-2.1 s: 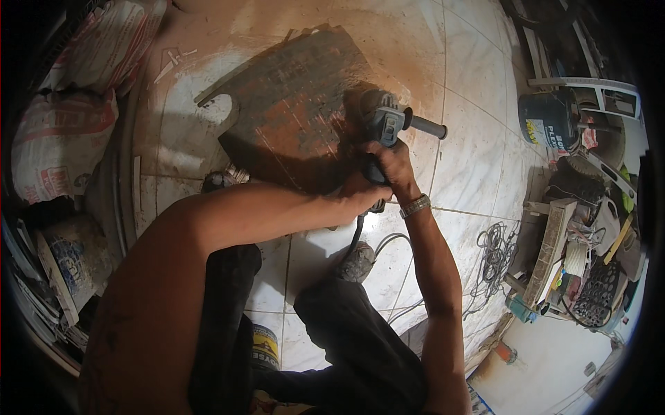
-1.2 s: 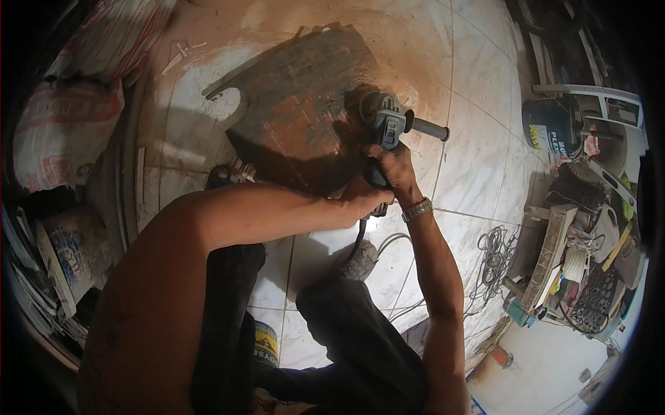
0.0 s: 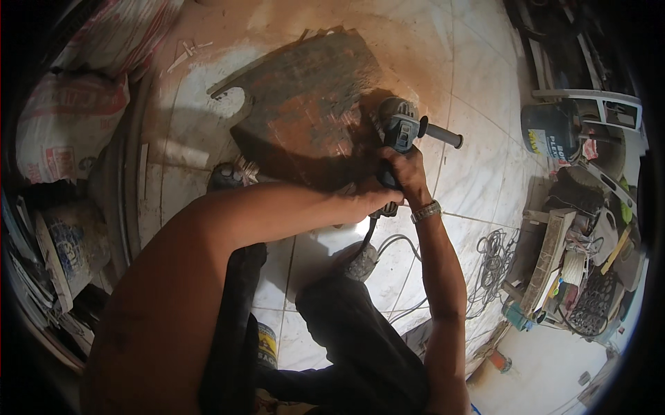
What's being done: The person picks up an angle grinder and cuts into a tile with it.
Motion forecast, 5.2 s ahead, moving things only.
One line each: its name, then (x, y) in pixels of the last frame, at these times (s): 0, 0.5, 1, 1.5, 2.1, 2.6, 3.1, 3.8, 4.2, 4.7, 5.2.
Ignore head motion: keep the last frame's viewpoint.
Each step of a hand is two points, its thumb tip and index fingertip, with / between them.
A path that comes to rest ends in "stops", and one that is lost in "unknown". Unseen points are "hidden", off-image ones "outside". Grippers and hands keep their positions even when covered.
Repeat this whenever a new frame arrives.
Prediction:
angle grinder: (399, 139) (398, 137) (393, 140) (394, 136) (392, 137) (398, 136) (415, 144) (397, 143) (402, 144) (397, 141) (401, 134)
right hand: (382, 150)/(385, 150) (383, 154)/(386, 147) (380, 157)/(385, 148) (380, 152)/(384, 144) (377, 152)/(382, 147) (382, 150)/(386, 146) (401, 155)/(400, 152) (383, 157)/(384, 151) (387, 157)/(388, 154) (384, 152)/(384, 149) (386, 147)/(387, 144)

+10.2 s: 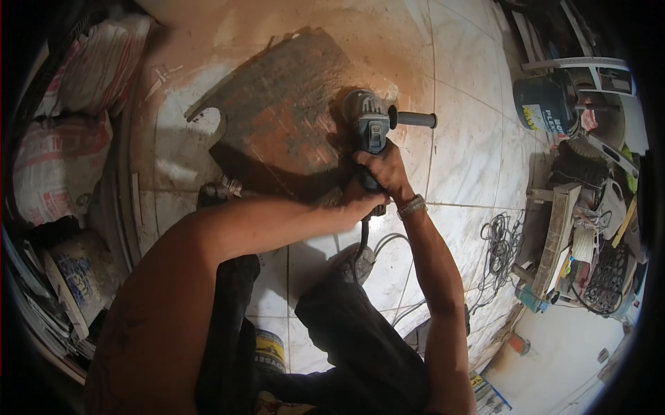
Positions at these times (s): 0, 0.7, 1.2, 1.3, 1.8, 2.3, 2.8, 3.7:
angle grinder: (372, 137) (385, 127) (382, 124) (381, 125) (373, 132) (379, 130) (406, 147) (373, 138)
left hand: (388, 200)/(383, 195) (397, 189)/(392, 187) (393, 187)/(388, 179) (394, 188)/(389, 180) (390, 195)/(386, 188) (386, 196)/(385, 199) (400, 208)/(395, 192) (387, 199)/(382, 190)
right hand: (358, 155)/(365, 145) (370, 141)/(374, 139) (368, 138)/(369, 139) (367, 140)/(369, 140) (358, 152)/(363, 145) (363, 149)/(368, 142) (390, 156)/(390, 157) (360, 156)/(364, 151)

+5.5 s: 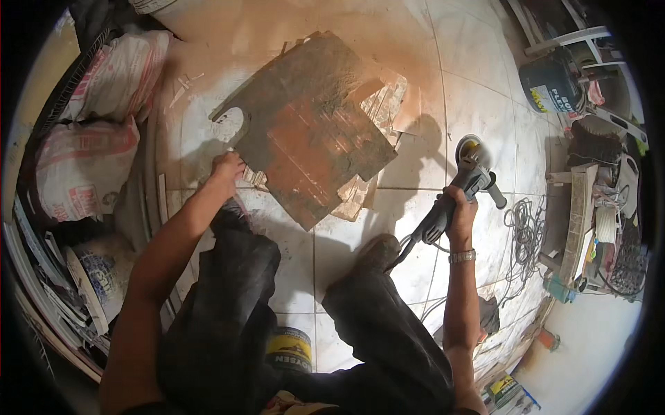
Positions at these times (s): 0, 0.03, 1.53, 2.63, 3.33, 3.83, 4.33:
angle grinder: (464, 185) (465, 186) (410, 186) (388, 170) stops
notched tile with mortar-covered back: (306, 124) (307, 125) (321, 109) stops
left hand: (235, 151)/(240, 154) (236, 150)/(241, 154) (338, 208)/(352, 189) (395, 230)/(398, 222) stops
right hand: (453, 188)/(451, 189) (453, 190)/(451, 190) (394, 200)/(398, 191) (376, 184)/(382, 177) stops

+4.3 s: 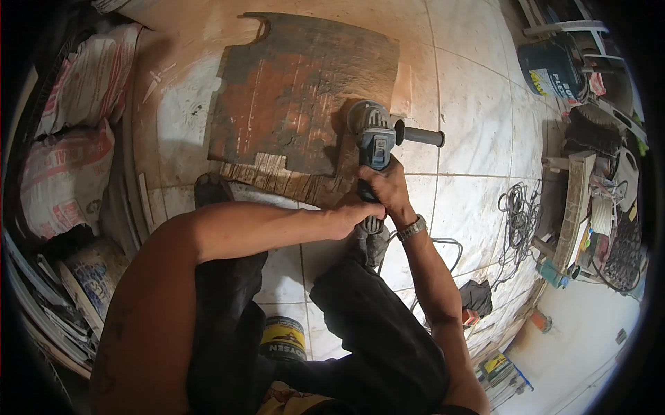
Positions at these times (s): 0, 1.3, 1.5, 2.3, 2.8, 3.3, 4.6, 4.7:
angle grinder: (375, 154) (371, 153) (370, 152) (371, 153) (378, 154) (393, 161) (377, 152) (376, 152)
right hand: (360, 172)/(366, 163) (358, 170)/(363, 166) (357, 169)/(362, 163) (358, 171)/(361, 163) (363, 169)/(368, 165) (377, 174)/(381, 170) (364, 167)/(369, 160) (364, 168)/(368, 161)

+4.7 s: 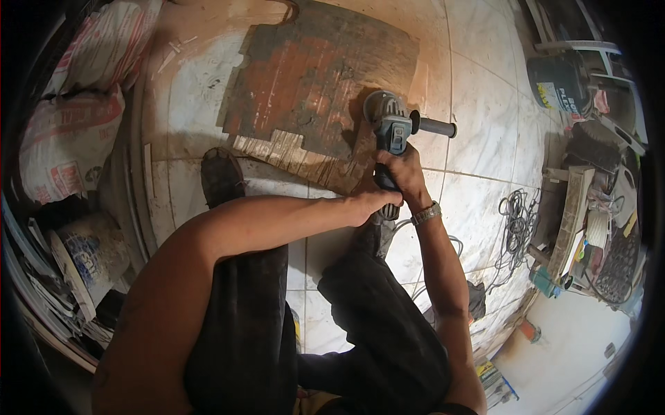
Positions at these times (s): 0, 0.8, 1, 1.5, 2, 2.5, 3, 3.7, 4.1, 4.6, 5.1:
angle grinder: (392, 142) (391, 141) (392, 141) (391, 142) (390, 146) (389, 153) (387, 158) (386, 165) (384, 169) (396, 178) (426, 176)
left hand: (401, 203)/(400, 200) (402, 201)/(401, 201) (403, 200)/(403, 200) (402, 201)/(402, 199) (399, 206)/(399, 207) (396, 211)/(397, 211) (396, 215)/(396, 216) (395, 223)/(398, 216) (394, 229)/(397, 222) (396, 235)/(396, 224) (356, 199)/(362, 193)
right hand: (379, 155)/(383, 150) (378, 155)/(383, 150) (379, 155)/(384, 149) (378, 157)/(383, 148) (376, 161)/(381, 152) (374, 170)/(380, 155) (373, 175)/(378, 161) (371, 183)/(377, 169) (370, 188)/(376, 173) (380, 192)/(387, 181) (408, 185)/(415, 178)

